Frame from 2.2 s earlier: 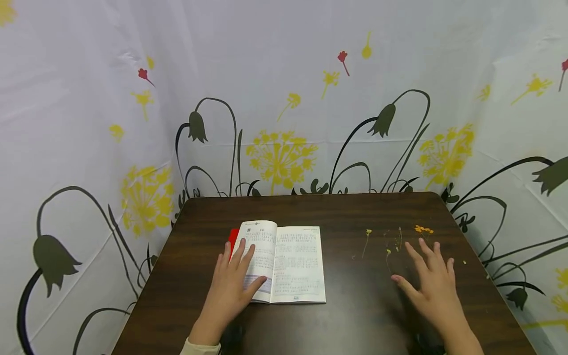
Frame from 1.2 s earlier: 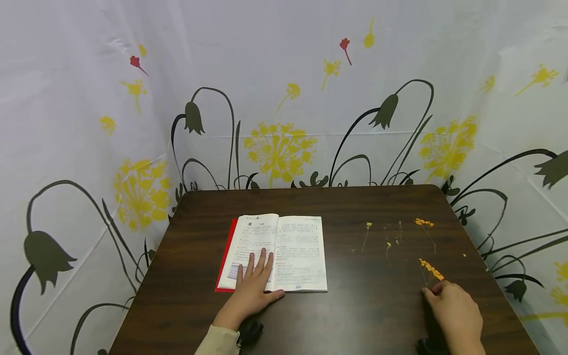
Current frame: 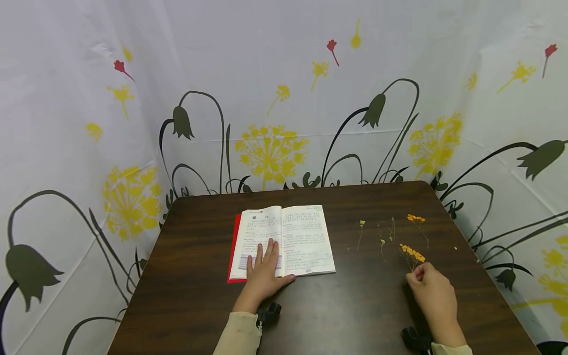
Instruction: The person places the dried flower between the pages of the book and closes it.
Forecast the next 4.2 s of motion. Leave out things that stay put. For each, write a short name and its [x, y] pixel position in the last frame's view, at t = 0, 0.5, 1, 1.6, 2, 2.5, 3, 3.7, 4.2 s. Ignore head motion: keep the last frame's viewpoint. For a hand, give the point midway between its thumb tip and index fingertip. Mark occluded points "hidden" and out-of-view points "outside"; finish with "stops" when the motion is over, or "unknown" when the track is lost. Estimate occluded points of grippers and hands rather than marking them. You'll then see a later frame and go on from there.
orange dried flower sprig: [412, 256] [364, 237] [313, 222] [294, 231] stops
right hand: [399, 275] [354, 256] [303, 240] [284, 242] [283, 243] [290, 245] [314, 260] [315, 259] [316, 255]

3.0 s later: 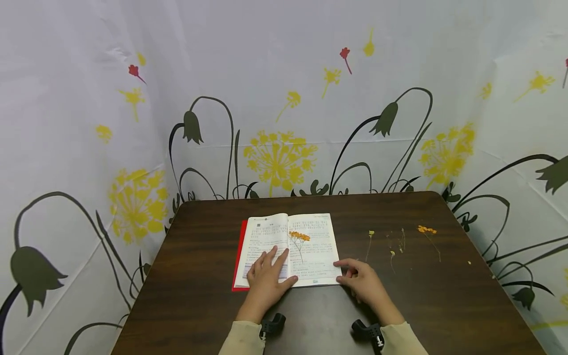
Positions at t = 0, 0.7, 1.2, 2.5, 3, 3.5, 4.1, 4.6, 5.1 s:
left hand: [282, 261] [282, 262] [282, 262] [307, 279] [288, 262] stops
right hand: [322, 269] [323, 269] [324, 264] [290, 281] [293, 280] [319, 260] [354, 253] [356, 254] [358, 257]

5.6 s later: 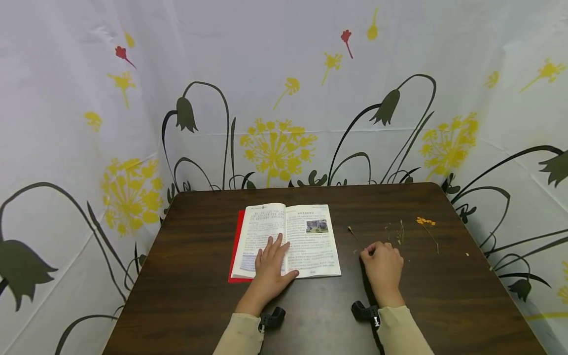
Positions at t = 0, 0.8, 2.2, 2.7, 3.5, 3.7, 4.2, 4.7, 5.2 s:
yellow dried flower with straight stem: [354, 237] [351, 235] [295, 225] [298, 224] [291, 234] stops
right hand: [355, 252] [349, 251] [288, 241] [290, 240] [288, 239] [288, 239] [298, 246] [321, 258] [322, 262]

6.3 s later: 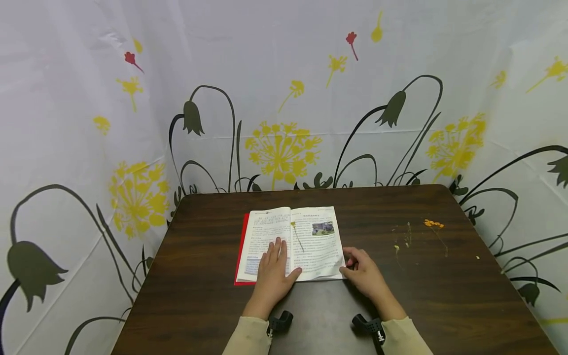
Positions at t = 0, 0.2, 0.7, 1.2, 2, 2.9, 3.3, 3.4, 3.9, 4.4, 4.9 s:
right hand: [328, 258] [327, 255] [310, 256] [299, 265] [296, 271] [296, 273] [296, 273] [296, 274] [297, 275] [317, 263] [377, 246]

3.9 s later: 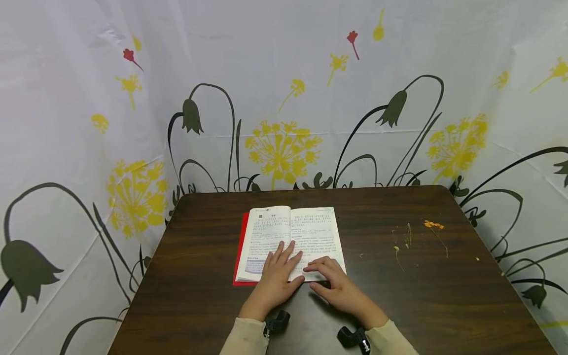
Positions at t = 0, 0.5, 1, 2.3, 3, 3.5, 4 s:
small yellow dried flower with curved stem: [397, 256] [397, 256] hidden [382, 251] [379, 251] [380, 237] [321, 251]
right hand: [296, 276] [317, 263] [377, 247] [372, 256] [371, 260] [372, 245] [317, 255]

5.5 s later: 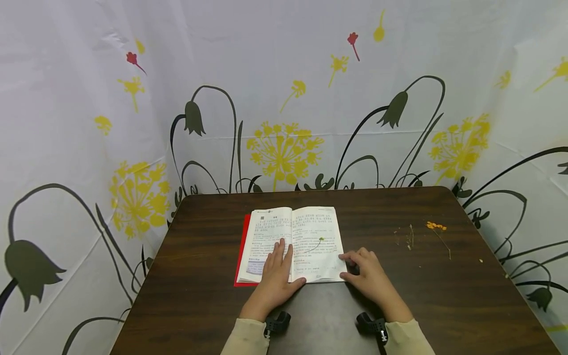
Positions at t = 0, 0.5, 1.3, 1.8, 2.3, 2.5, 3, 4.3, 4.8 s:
right hand: [328, 264] [329, 255] [325, 256] [325, 259] [324, 258] [325, 246] [310, 254] [288, 291] [292, 288]

